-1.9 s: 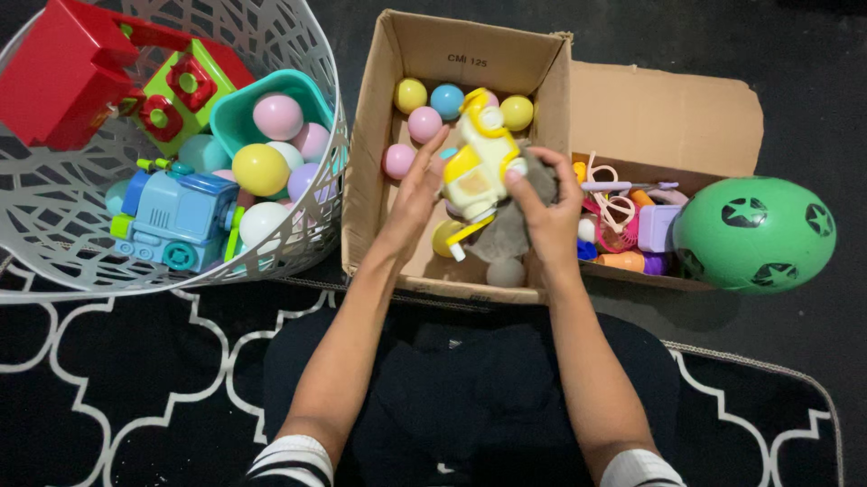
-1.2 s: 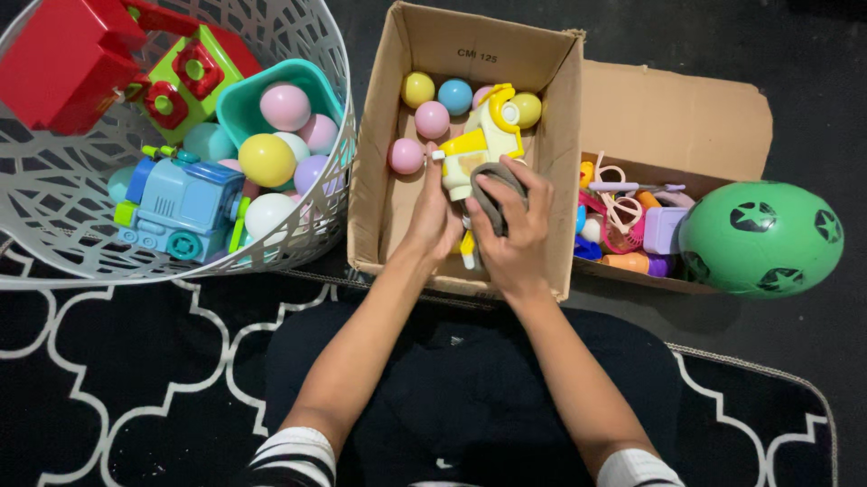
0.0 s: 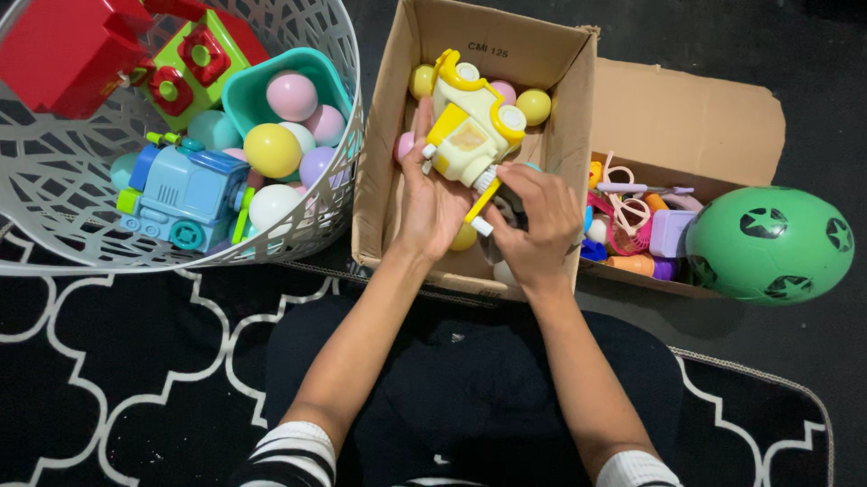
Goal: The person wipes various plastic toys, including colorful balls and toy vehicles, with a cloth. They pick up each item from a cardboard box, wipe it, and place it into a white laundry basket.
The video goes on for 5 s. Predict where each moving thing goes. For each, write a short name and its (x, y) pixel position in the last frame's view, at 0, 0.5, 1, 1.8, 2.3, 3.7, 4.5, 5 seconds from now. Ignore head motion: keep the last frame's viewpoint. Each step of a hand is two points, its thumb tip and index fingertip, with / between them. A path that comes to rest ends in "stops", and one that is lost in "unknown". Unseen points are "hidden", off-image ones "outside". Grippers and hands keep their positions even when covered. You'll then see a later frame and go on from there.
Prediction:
yellow and cream toy car: (469, 126) (471, 127) (474, 123) (467, 119) (475, 120) (495, 125) (506, 130) (493, 131)
gray cloth: (507, 214) (509, 218) (518, 220) (508, 241) (513, 235) (515, 256) (490, 215) (473, 207)
left hand: (420, 138)/(430, 97) (438, 147)/(440, 115) (456, 151)/(447, 120) (425, 142)/(442, 125) (439, 153)/(444, 119) (454, 157)/(462, 116) (458, 163)/(488, 141) (439, 151)/(468, 130)
right hand: (487, 200)/(504, 174) (493, 201)/(507, 175) (509, 200)/(517, 179) (497, 199)/(528, 178) (499, 201)/(525, 180) (510, 189)/(496, 197) (498, 178)/(505, 170) (467, 203)/(470, 170)

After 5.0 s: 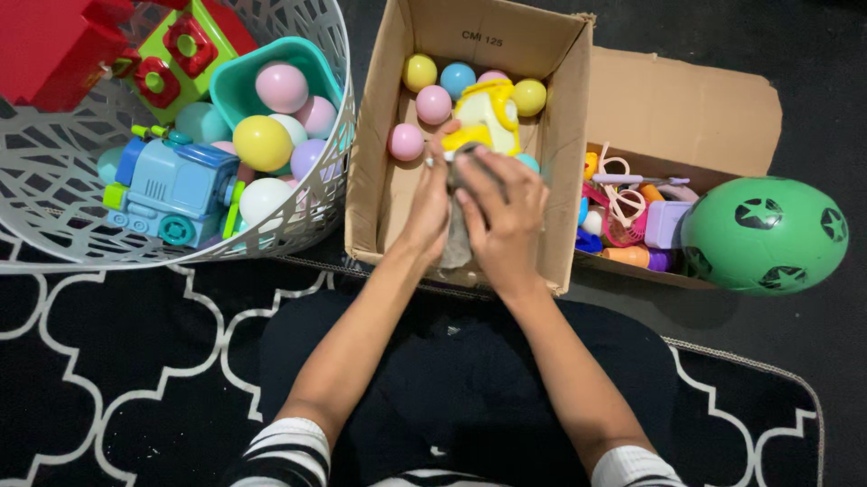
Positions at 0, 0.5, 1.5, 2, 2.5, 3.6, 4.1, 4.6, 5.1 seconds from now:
yellow and cream toy car: (485, 122) (473, 129) (445, 141) (435, 134) (431, 134) (462, 147) (501, 168) (484, 146) (479, 162)
gray cloth: (466, 200) (482, 184) (487, 181) (479, 211) (475, 215) (481, 209) (555, 173) (483, 179) (517, 172)
left hand: (430, 144)/(460, 121) (413, 141)/(448, 117) (433, 144)/(443, 131) (408, 133)/(433, 125) (398, 133)/(414, 124) (442, 151)/(434, 139) (505, 197)/(465, 153) (459, 158)/(442, 129) (496, 200)/(481, 146)
right hand: (459, 197)/(461, 163) (480, 182)/(471, 150) (491, 192)/(474, 170) (477, 193)/(467, 152) (469, 205)/(466, 176) (486, 185)/(493, 167) (560, 142)/(578, 130) (483, 190)/(475, 170) (511, 176)/(514, 155)

